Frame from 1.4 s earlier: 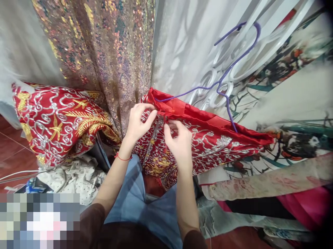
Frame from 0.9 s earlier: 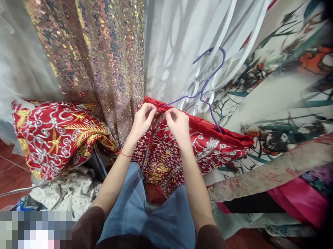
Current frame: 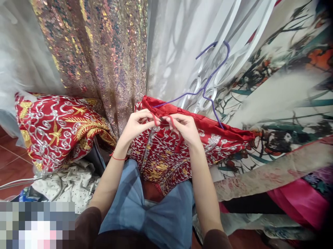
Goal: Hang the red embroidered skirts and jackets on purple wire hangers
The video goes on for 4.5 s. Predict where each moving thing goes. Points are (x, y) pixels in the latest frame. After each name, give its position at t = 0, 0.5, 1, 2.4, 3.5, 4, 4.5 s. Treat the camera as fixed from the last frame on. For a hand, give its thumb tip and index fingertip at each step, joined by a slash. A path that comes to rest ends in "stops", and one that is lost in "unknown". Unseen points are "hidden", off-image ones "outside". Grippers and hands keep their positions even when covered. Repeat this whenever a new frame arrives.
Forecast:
red embroidered skirt: (177, 149) (177, 149) (176, 148) (173, 154) (161, 150) stops
red and gold embroidered jacket: (60, 130) (60, 130) (60, 130) (60, 130) (61, 132) (61, 130) outside
left hand: (160, 122)/(159, 122) (162, 127)/(161, 124) (152, 105)/(151, 107) (151, 102)/(150, 100) unknown
right hand: (167, 119)/(162, 119) (161, 121)/(156, 119) (173, 114)/(170, 114) (234, 142)/(232, 137) (49, 155)/(25, 151) (55, 160)/(38, 153) outside

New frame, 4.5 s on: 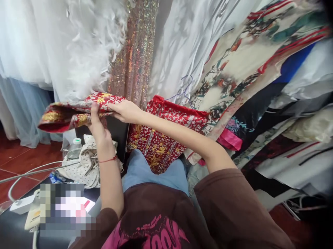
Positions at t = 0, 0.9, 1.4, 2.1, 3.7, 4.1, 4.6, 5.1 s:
red and gold embroidered jacket: (83, 113) (138, 128) (137, 118) (175, 93) (167, 99) (157, 97) (167, 94) (169, 97)
left hand: (99, 105)/(98, 100) (143, 91)/(141, 91) (155, 86)/(153, 83) (177, 96)/(174, 97) (153, 87)/(151, 89) (151, 93)/(150, 88) (161, 93)/(154, 86) (159, 95)/(156, 93)
right hand: (114, 112)/(109, 109) (147, 95)/(149, 95) (157, 105)/(156, 103) (183, 98)/(179, 103) (186, 95)/(182, 103) (185, 98)/(188, 105) (205, 101)/(207, 99) (203, 103)/(201, 104)

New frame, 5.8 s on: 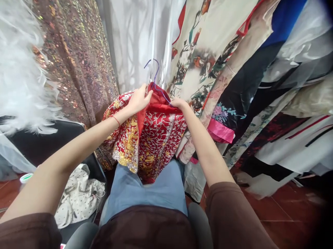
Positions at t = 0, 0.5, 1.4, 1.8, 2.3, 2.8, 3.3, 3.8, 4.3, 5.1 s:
red and gold embroidered jacket: (130, 128) (134, 126) (138, 127) (137, 128) (136, 128) (138, 124) (138, 122) (137, 122) (138, 120) (155, 120)
left hand: (151, 92)/(149, 91) (161, 97)/(161, 85) (172, 105)/(168, 94) (169, 103)/(167, 98) (169, 105)/(164, 101) (167, 102)/(167, 98) (166, 101)/(167, 97) (173, 112)/(173, 107) (168, 101)/(168, 101) (133, 88)/(131, 100)
right hand: (167, 107)/(169, 105) (179, 92)/(185, 88) (211, 88)/(205, 92) (197, 119)/(196, 117) (202, 121)/(201, 122) (214, 124)/(209, 116) (176, 122)/(179, 119) (194, 109)/(189, 119) (197, 106)/(190, 116) (148, 103)/(147, 107)

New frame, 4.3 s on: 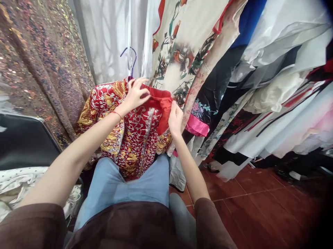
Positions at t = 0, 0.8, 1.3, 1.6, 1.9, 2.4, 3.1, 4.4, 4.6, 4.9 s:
red and gold embroidered jacket: (116, 114) (137, 115) (133, 124) (132, 122) (128, 120) (128, 121) (128, 125) stops
left hand: (149, 95)/(150, 95) (109, 79)/(109, 92) (116, 118)/(105, 111) (100, 115)/(103, 116) (102, 121)/(102, 125) (105, 96)/(100, 89) (103, 93)/(98, 98) (113, 101)/(104, 98) (111, 99)/(103, 99) (113, 100)/(105, 100)
right hand: (175, 101)/(169, 111) (127, 97)/(127, 101) (133, 129)/(137, 123) (137, 127)/(137, 127) (134, 114)/(131, 117) (145, 110)/(149, 109) (153, 98)/(160, 106) (146, 98)/(152, 102) (146, 97)/(153, 101) (134, 117)/(138, 116)

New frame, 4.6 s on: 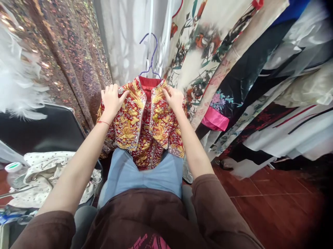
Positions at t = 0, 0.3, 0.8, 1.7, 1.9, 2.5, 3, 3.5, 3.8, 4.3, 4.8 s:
left hand: (129, 90)/(121, 90) (131, 91)/(123, 92) (129, 124)/(131, 127) (159, 147)/(159, 145) (163, 149)/(162, 142) (144, 142)/(144, 144) (132, 143)/(133, 144) (139, 148)/(138, 151) (141, 151)/(140, 155) (140, 152)/(139, 153) (140, 152)/(140, 152)
right hand: (163, 88)/(169, 93) (150, 109)/(153, 108) (153, 119)/(150, 122) (157, 123)/(154, 123) (161, 123)/(157, 124) (150, 139)/(149, 141) unknown

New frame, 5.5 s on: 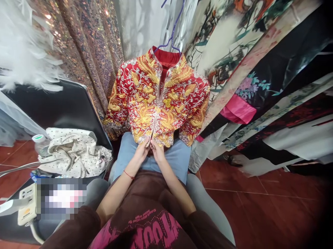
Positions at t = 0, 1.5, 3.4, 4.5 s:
red and gold embroidered jacket: (159, 100) (159, 101) (160, 100) (161, 93)
left hand: (150, 138)/(149, 137) (152, 140)/(150, 140) (158, 117)/(157, 117) (159, 115)/(158, 115)
right hand: (151, 141)/(154, 141) (148, 140)/(149, 149) (160, 106)/(158, 109) (164, 80)/(162, 83)

